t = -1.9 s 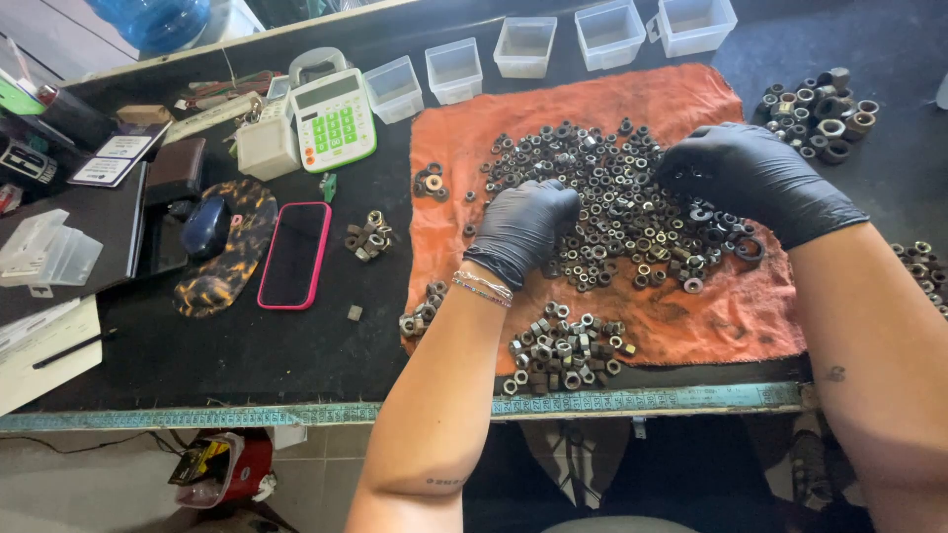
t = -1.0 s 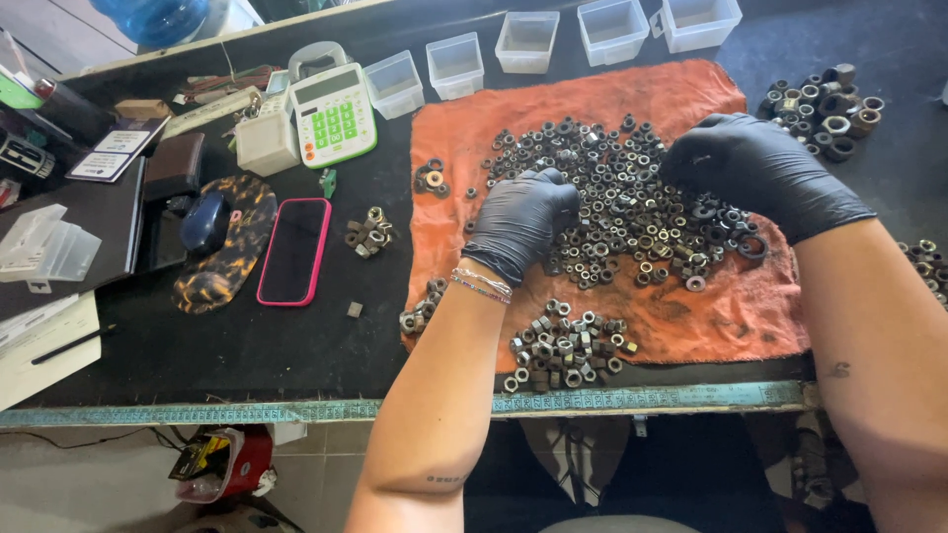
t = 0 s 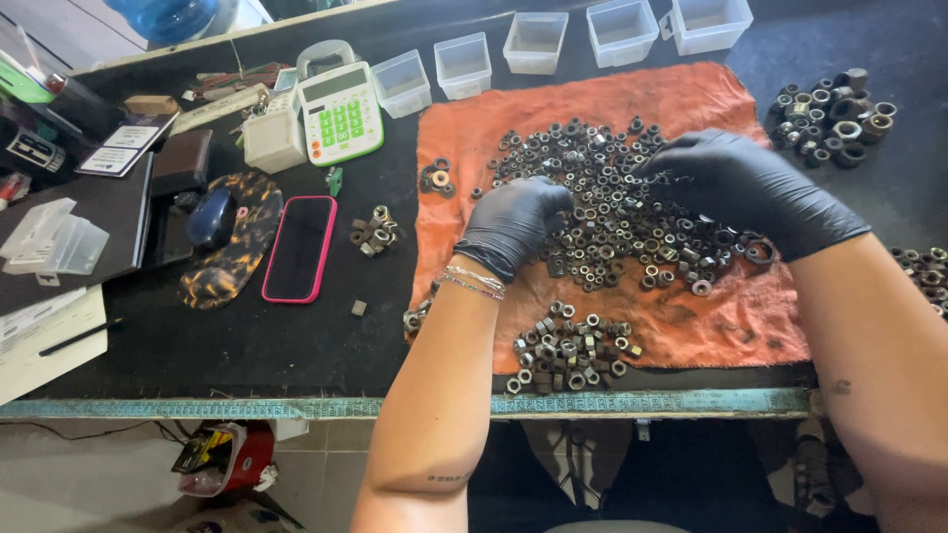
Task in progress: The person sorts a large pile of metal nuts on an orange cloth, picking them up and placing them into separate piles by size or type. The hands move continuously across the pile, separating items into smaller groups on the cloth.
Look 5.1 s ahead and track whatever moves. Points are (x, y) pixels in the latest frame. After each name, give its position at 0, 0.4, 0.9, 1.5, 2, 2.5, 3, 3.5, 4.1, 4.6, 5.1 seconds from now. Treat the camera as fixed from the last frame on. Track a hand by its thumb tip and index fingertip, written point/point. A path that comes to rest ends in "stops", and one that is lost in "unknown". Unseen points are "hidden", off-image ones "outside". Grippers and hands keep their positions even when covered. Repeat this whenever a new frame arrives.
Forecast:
left hand: (561, 220)/(571, 211) (580, 215)/(577, 213) (563, 216)/(567, 210) (594, 192)/(599, 197) (607, 200)/(609, 205) (509, 199)/(487, 185) (498, 216)/(515, 206) (524, 221)/(538, 207) (569, 173)/(584, 157) (559, 153)/(583, 170) (608, 202)/(599, 145)
right hand: (656, 194)/(642, 176) (633, 212)/(630, 200) (600, 239)/(594, 230) (604, 211)/(607, 190) (607, 219)/(603, 196) (633, 197)/(628, 185) (626, 220)/(614, 199) (617, 226)/(602, 210) (602, 232)/(595, 222) (617, 185)/(617, 166) (609, 217)/(608, 174)

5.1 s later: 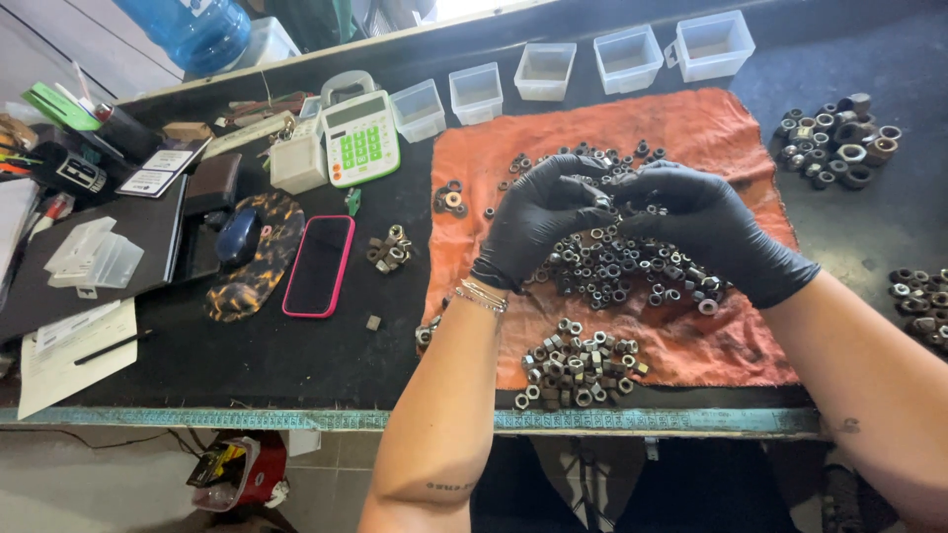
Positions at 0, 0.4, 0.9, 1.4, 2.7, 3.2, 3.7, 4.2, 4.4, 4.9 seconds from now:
gray flanged metal nut: (595, 194) (615, 196) (724, 118) (738, 153) hidden hidden (745, 152) stops
steel hex nut: hidden hidden hidden hidden (588, 173) (556, 187) (555, 186) (632, 178) (622, 188) (601, 321)
left hand: (615, 220)/(606, 167) (632, 233)/(627, 178) (631, 243)/(635, 185) (633, 238)/(634, 201) (588, 183)/(591, 166) (559, 188)/(560, 178) (561, 194)/(557, 180) (636, 230)/(632, 174) (625, 213)/(616, 188) (588, 335)/(616, 322)
right hand: (616, 235)/(615, 194) (617, 234)/(623, 205) (716, 130)/(736, 109) (747, 148)/(739, 140) (731, 160)/(721, 147) (714, 150)/(712, 140) (657, 188)/(654, 185) (636, 202)/(631, 195) (626, 207)/(619, 204) (643, 191)/(653, 192)

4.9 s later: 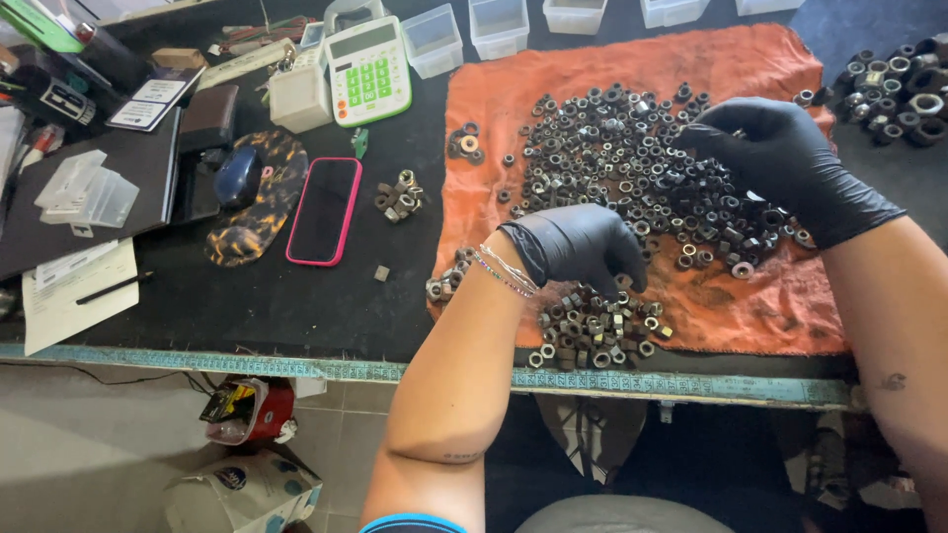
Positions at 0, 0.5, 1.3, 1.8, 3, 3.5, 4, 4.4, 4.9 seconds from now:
left hand: (609, 295)/(640, 283) (602, 275)/(624, 261) (447, 287)/(437, 244) (587, 193)/(576, 174) (543, 210)/(605, 164) (542, 209)/(561, 180) (474, 192)/(496, 178) (513, 169)/(504, 160) (583, 178)/(584, 167)
right hand: (683, 141)/(694, 142) (684, 141)/(694, 145) (680, 141)/(693, 142) (672, 157)/(665, 138) (649, 185)/(642, 179) (654, 187)/(647, 177) (705, 141)/(709, 98) (683, 160)/(695, 145) (740, 137)/(753, 127)

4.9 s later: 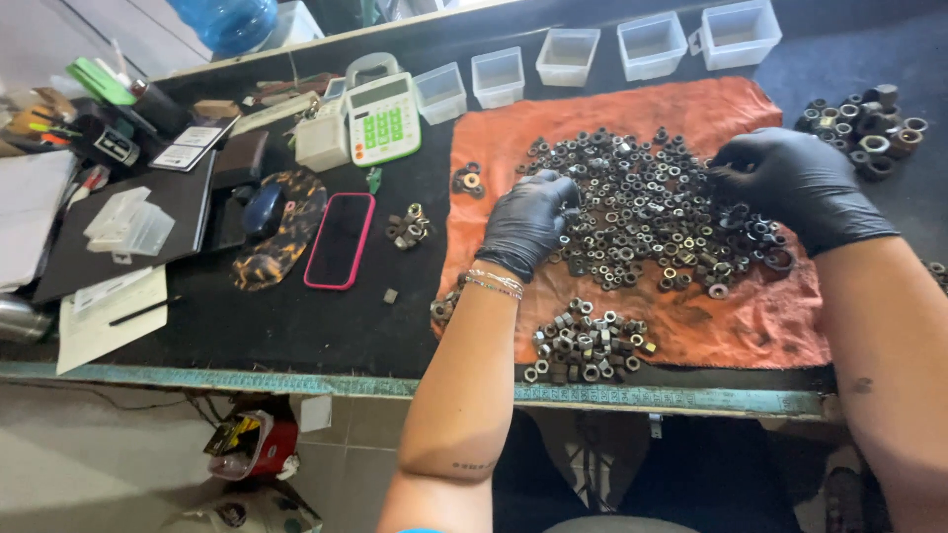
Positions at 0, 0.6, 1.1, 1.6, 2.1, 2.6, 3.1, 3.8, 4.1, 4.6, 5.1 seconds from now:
left hand: (570, 215)/(571, 205) (605, 238)/(602, 217) (544, 196)/(547, 186) (561, 207)/(559, 168) (555, 205)/(549, 175) (588, 196)/(599, 160) (553, 134)/(548, 128) (563, 147)/(552, 137) (577, 157)/(567, 142) (607, 173)/(598, 145) (618, 188)/(613, 145)
right hand: (710, 178)/(722, 169) (664, 190)/(663, 179) (630, 173)/(635, 156) (621, 172)/(624, 148) (587, 184)/(578, 169) (602, 190)/(596, 167) (584, 198)/(574, 171) (757, 119)/(743, 116) (778, 88)/(772, 88) (603, 189)/(597, 165) (624, 168)/(622, 150)

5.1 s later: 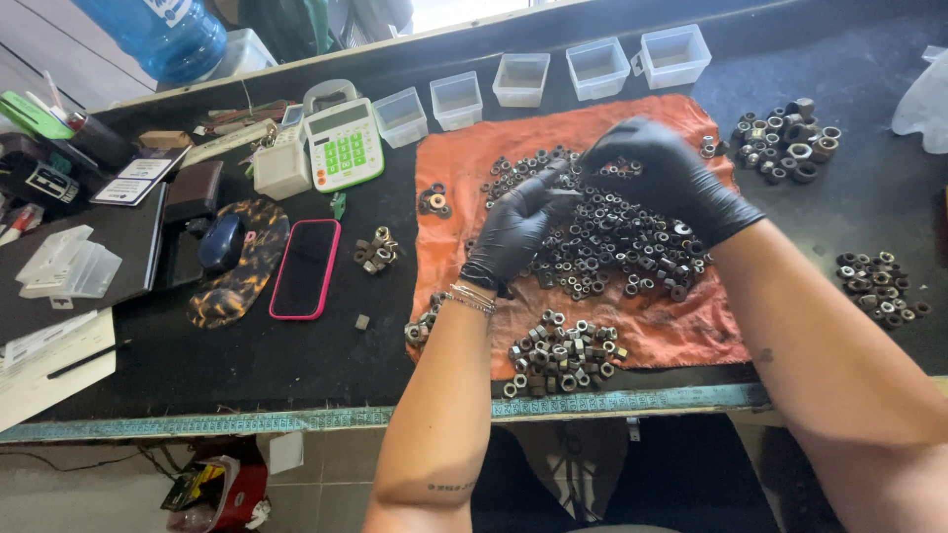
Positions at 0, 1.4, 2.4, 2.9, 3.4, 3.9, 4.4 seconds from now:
left hand: (582, 202)/(573, 162) (556, 215)/(544, 184) (525, 216)/(540, 203) (530, 210)/(531, 207) (527, 201)/(543, 182) (537, 176)/(539, 163) (537, 167)/(548, 180)
right hand: (585, 183)/(582, 166) (555, 221)/(541, 196) (586, 197)/(561, 185) (582, 198)/(567, 172) (579, 188)/(575, 167) (568, 185)/(573, 164) (560, 204)/(571, 179)

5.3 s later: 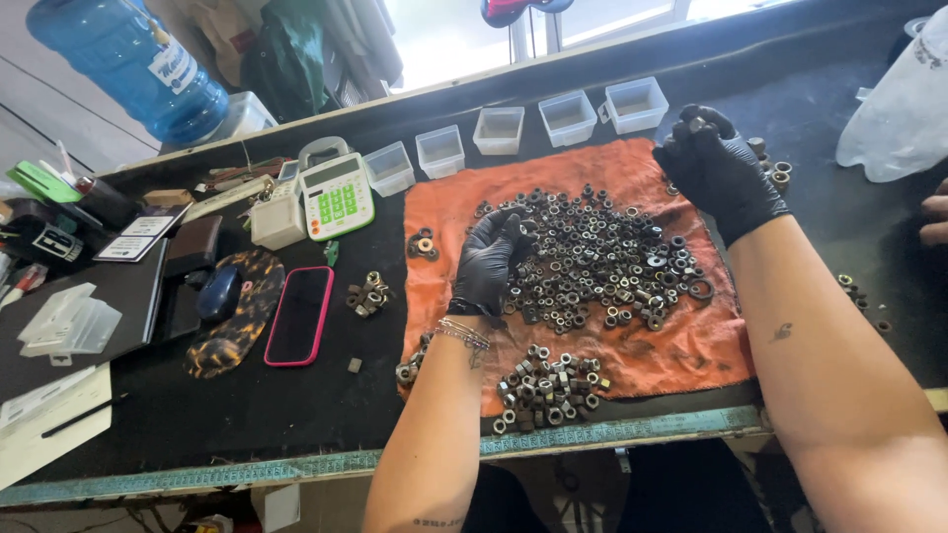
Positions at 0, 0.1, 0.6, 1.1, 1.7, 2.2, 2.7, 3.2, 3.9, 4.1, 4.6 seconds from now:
shiny metal nut: (696, 124) (706, 126) (697, 139) (688, 154) (678, 171) stops
steel hex nut: hidden hidden hidden (530, 238) (538, 235) (554, 345) (559, 346) hidden hidden hidden hidden
left hand: (520, 214)/(518, 210) (520, 214)/(519, 208) (523, 227)/(526, 214) (528, 233)/(530, 209) (540, 227)/(536, 198) (485, 216)/(476, 195) (488, 215)/(483, 196) stops
right hand: (678, 124)/(677, 111) (694, 129)/(684, 120) (688, 143)/(691, 126) (634, 153)/(635, 148) (546, 247)/(543, 233) (570, 364)/(548, 354) (568, 340)/(552, 343) (550, 340)/(532, 344) (596, 317)/(572, 322) (588, 329)/(573, 330) (568, 366)/(554, 360)

